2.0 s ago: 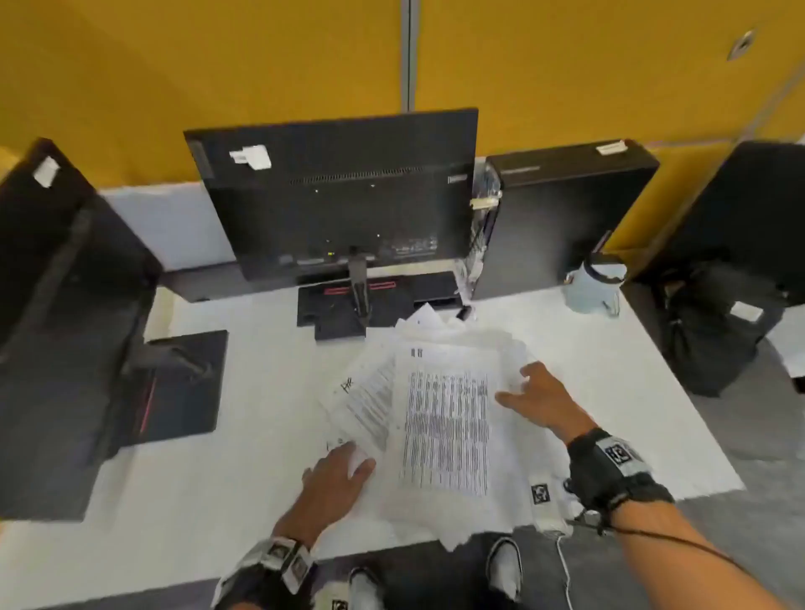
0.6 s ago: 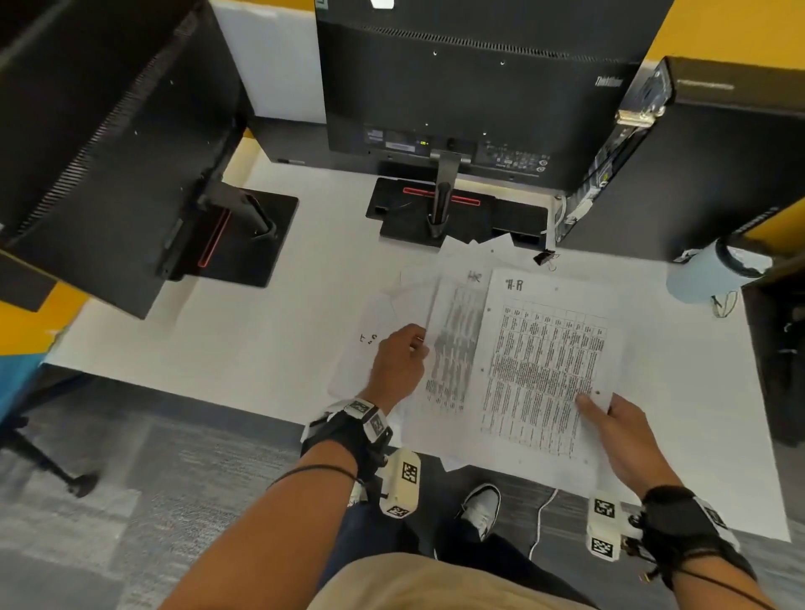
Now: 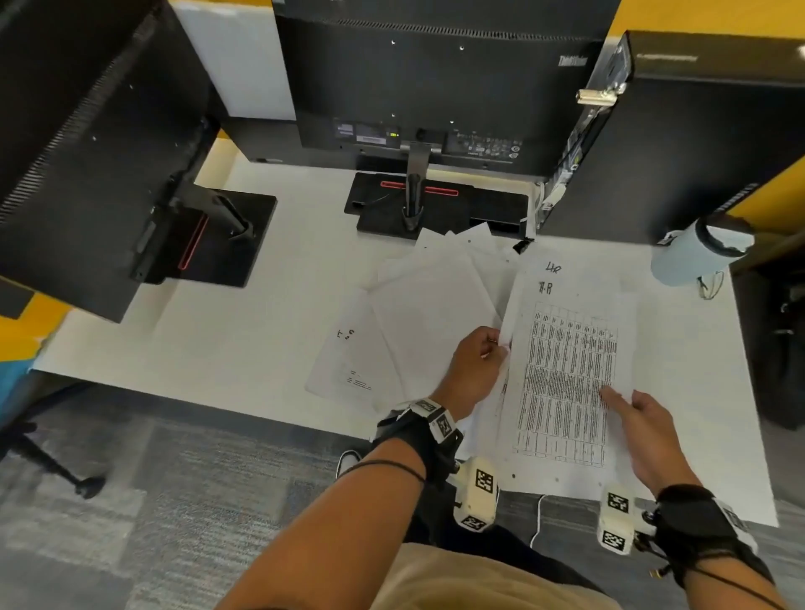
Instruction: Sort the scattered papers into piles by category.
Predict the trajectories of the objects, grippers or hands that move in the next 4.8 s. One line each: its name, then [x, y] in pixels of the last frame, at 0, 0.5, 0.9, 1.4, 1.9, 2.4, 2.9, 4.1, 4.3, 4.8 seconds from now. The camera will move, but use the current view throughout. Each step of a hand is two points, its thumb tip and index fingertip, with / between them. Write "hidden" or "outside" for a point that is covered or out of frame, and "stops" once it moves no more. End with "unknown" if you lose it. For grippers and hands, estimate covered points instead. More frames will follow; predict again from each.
printed sheet headed H-R: [566, 384] [640, 387] [662, 398] [674, 396] stops
third printed sheet headed HR: hidden hidden hidden hidden [475, 260] [571, 309] [610, 356] hidden hidden hidden
printed sheet headed TASKLIST: hidden hidden hidden hidden hidden hidden [491, 311] [583, 404] [598, 411] [634, 392]
left hand: [503, 346]/[507, 345] [508, 388]/[513, 351] [468, 432]/[487, 357] [474, 428]/[459, 385] [439, 218]/[442, 194] [418, 375]/[449, 350] [450, 312]/[447, 310] [460, 353]/[457, 283] [461, 350]/[464, 284] [423, 281]/[414, 270]
right hand: [606, 387]/[610, 386] [688, 396]/[699, 393] [705, 403]/[709, 411] [609, 370]/[621, 355] [499, 308]/[502, 289] [597, 321]/[602, 306] [640, 371]/[639, 360] [629, 410]/[626, 407] [646, 413]/[642, 413] [692, 397]/[675, 400]

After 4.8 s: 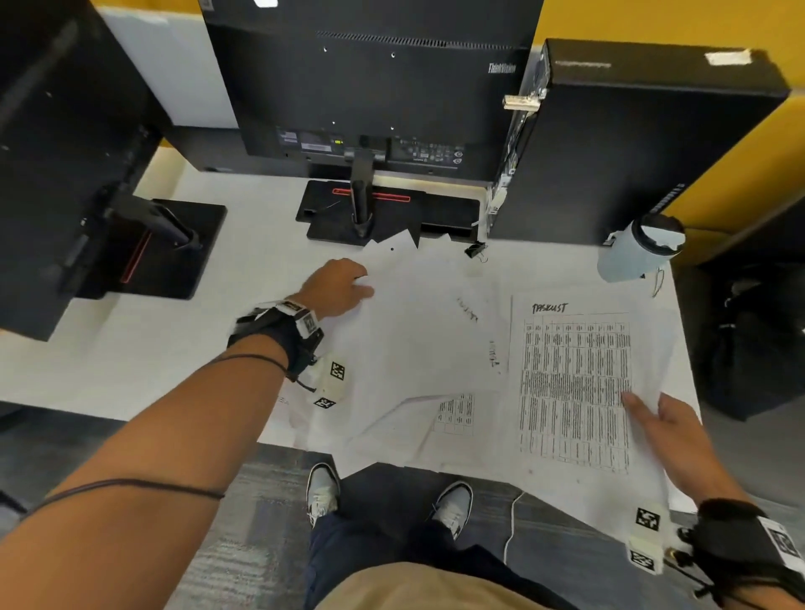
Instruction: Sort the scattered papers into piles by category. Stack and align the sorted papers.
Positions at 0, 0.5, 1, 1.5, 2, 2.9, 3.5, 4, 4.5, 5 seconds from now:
printed sheet headed TASKLIST: [576, 390] [544, 371] [504, 380] hidden hidden hidden hidden hidden hidden hidden
printed sheets headed ADMIN: [421, 327] [382, 322] [420, 277] [489, 356] [515, 339] [615, 304] [618, 363] [592, 377] stops
bunch of blank white sheets: hidden hidden hidden [368, 339] [368, 339] [368, 339] [368, 339] [368, 339] [368, 339] [351, 349]
left hand: [371, 287]/[362, 276] [324, 297]/[314, 300] [470, 350]/[461, 341] [530, 448]/[512, 419] [486, 363]/[435, 314] [545, 319]/[557, 279] [568, 387]/[548, 361] [480, 375]/[483, 357] [376, 400]/[365, 360] [321, 379]/[279, 330]
right hand: [628, 393]/[614, 396] [597, 378]/[601, 386] [546, 370]/[549, 352] [546, 354]/[537, 365] [572, 374]/[576, 357] [615, 328]/[632, 304] [668, 363]/[669, 354] [613, 365]/[633, 350] [427, 377]/[434, 355] [437, 380]/[460, 369]

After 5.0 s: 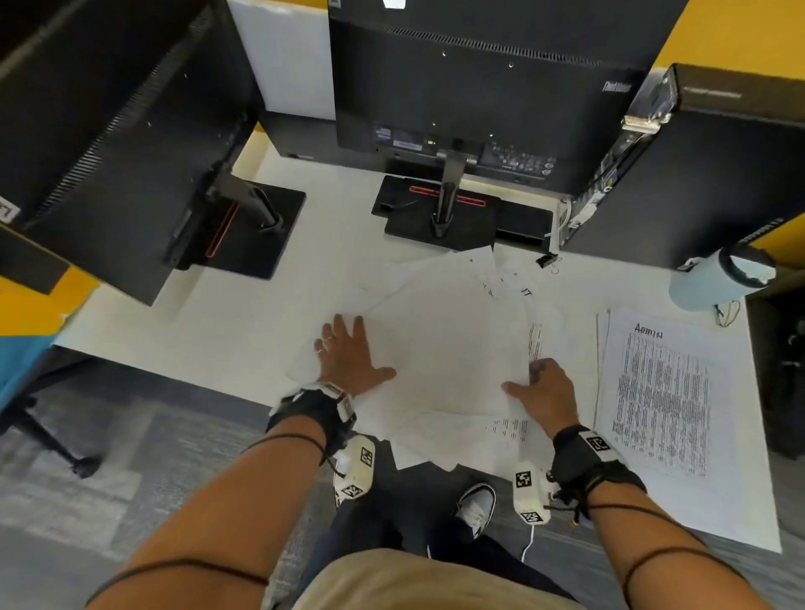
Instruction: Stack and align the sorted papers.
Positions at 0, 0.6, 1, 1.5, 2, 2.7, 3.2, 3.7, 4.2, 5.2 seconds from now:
bunch of blank white sheets: [434, 346] [462, 339] [473, 307] [496, 324] [512, 246] [541, 208] [396, 248] [279, 290] [253, 293] [205, 271]
blank white sheet: hidden hidden hidden hidden hidden hidden hidden [435, 360] [435, 360] [435, 288]
left hand: [392, 371]/[355, 319] [389, 324]/[382, 310] [385, 310]/[398, 295] [443, 289]/[477, 254] [439, 176]/[427, 160] [505, 229]/[494, 195] [396, 254]/[389, 238] [247, 318]/[237, 311] [304, 322]/[296, 305] [395, 281]/[405, 282]
right hand: [505, 385]/[528, 376] [561, 359]/[559, 360] [583, 341]/[586, 336] [569, 349]/[550, 328] [573, 282]/[576, 274] [596, 136]/[607, 135] [469, 265]/[467, 253] [434, 368]/[440, 334] [432, 424]/[434, 357] [471, 328]/[473, 314]

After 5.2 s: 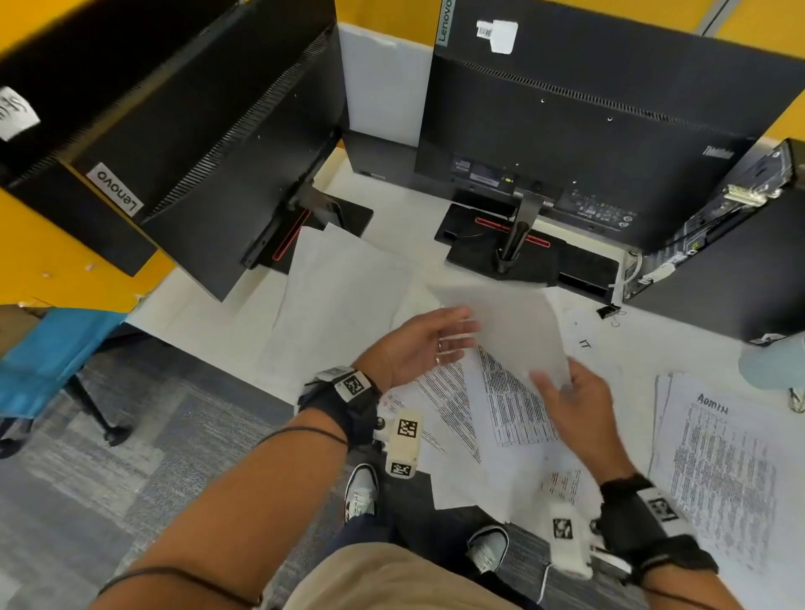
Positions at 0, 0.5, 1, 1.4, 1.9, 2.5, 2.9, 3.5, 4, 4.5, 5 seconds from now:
blank white sheet: [506, 330] [453, 312] [335, 315] [337, 324] stops
printed sheets headed IT: [516, 402] [516, 402] [516, 402] [517, 383] [551, 389] [527, 391] [623, 404] [525, 419] [521, 420] [626, 479] [611, 468]
left hand: [465, 316]/[472, 317] [402, 316]/[399, 312] [305, 340]/[276, 321] [411, 408]/[421, 387] [457, 461]/[458, 397] [424, 424]/[433, 399] [469, 435]/[447, 377] [466, 426]/[446, 387] [472, 418]/[450, 379] [519, 430]/[495, 391] [514, 424]/[477, 377]
right hand: [534, 375]/[537, 360] [504, 325]/[509, 308] [486, 392]/[491, 372] [529, 413]/[569, 382] [571, 389]/[575, 386] [556, 399]/[567, 382] [638, 422]/[649, 410] [514, 412]/[526, 385] [509, 417]/[520, 399] [618, 484]/[658, 493] [619, 490]/[642, 476]

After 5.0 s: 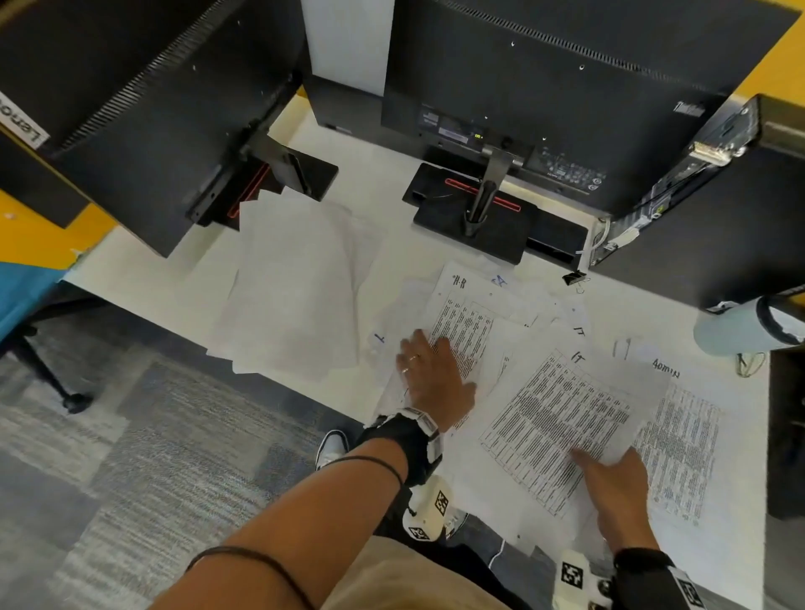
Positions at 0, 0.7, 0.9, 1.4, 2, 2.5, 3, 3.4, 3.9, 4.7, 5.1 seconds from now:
printed sheets headed IT: [556, 425] [537, 392] [532, 394] [509, 413] [501, 435] [491, 388] [592, 287] [588, 328] [681, 460] [673, 464] [673, 464]
printed table sheet headed H-R: [459, 337] [442, 334] [452, 335] [442, 338] [437, 410] hidden hidden hidden hidden hidden hidden
blank white sheet: hidden hidden hidden hidden hidden hidden hidden hidden [522, 397] [522, 397] [501, 388]
left hand: [473, 387]/[438, 341] [427, 357]/[413, 324] [427, 343]/[426, 339] [436, 349]/[428, 340] [440, 368]/[450, 360] [464, 359]/[462, 350] [535, 295]/[542, 264] [552, 311]/[555, 285] [540, 430]/[541, 382] [506, 412]/[484, 346] [468, 367]/[454, 335]
right hand: [570, 449]/[592, 436] [563, 424]/[590, 413] [564, 423]/[593, 400] [555, 428]/[559, 419] [540, 419]/[552, 406] [535, 387]/[567, 382] [612, 306]/[636, 283] [619, 344]/[622, 333] [740, 469]/[737, 464] [619, 462]/[656, 449] [587, 414]/[602, 401]

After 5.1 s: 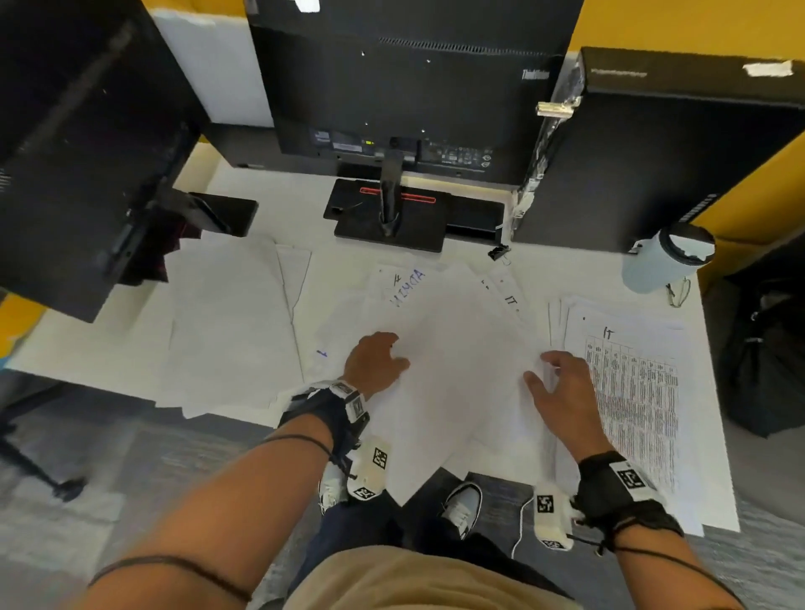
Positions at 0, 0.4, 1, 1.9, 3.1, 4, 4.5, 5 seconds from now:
blank white sheet: [440, 371] [358, 346] [236, 331] [225, 324] [225, 324] [225, 324] [225, 324] hidden
second printed sheet headed TASKLIST: hidden hidden [445, 344] [410, 363] [420, 325] [574, 315] [468, 298] [435, 288]
blank white sheet: hidden hidden hidden hidden hidden [393, 305] [277, 304] [238, 321]
left hand: [408, 359]/[392, 332] [312, 343]/[313, 342] [179, 337]/[175, 330] [352, 358]/[326, 331] [365, 308]/[379, 326] [331, 309]/[331, 313] [215, 319]/[212, 321] [176, 345]/[167, 341]
right hand: [527, 376]/[539, 360] [416, 376]/[433, 338] [400, 390]/[415, 363] [462, 338]/[463, 345] [458, 365]/[457, 368] [605, 317]/[615, 299] [499, 284]/[507, 265] [456, 260]/[464, 244]

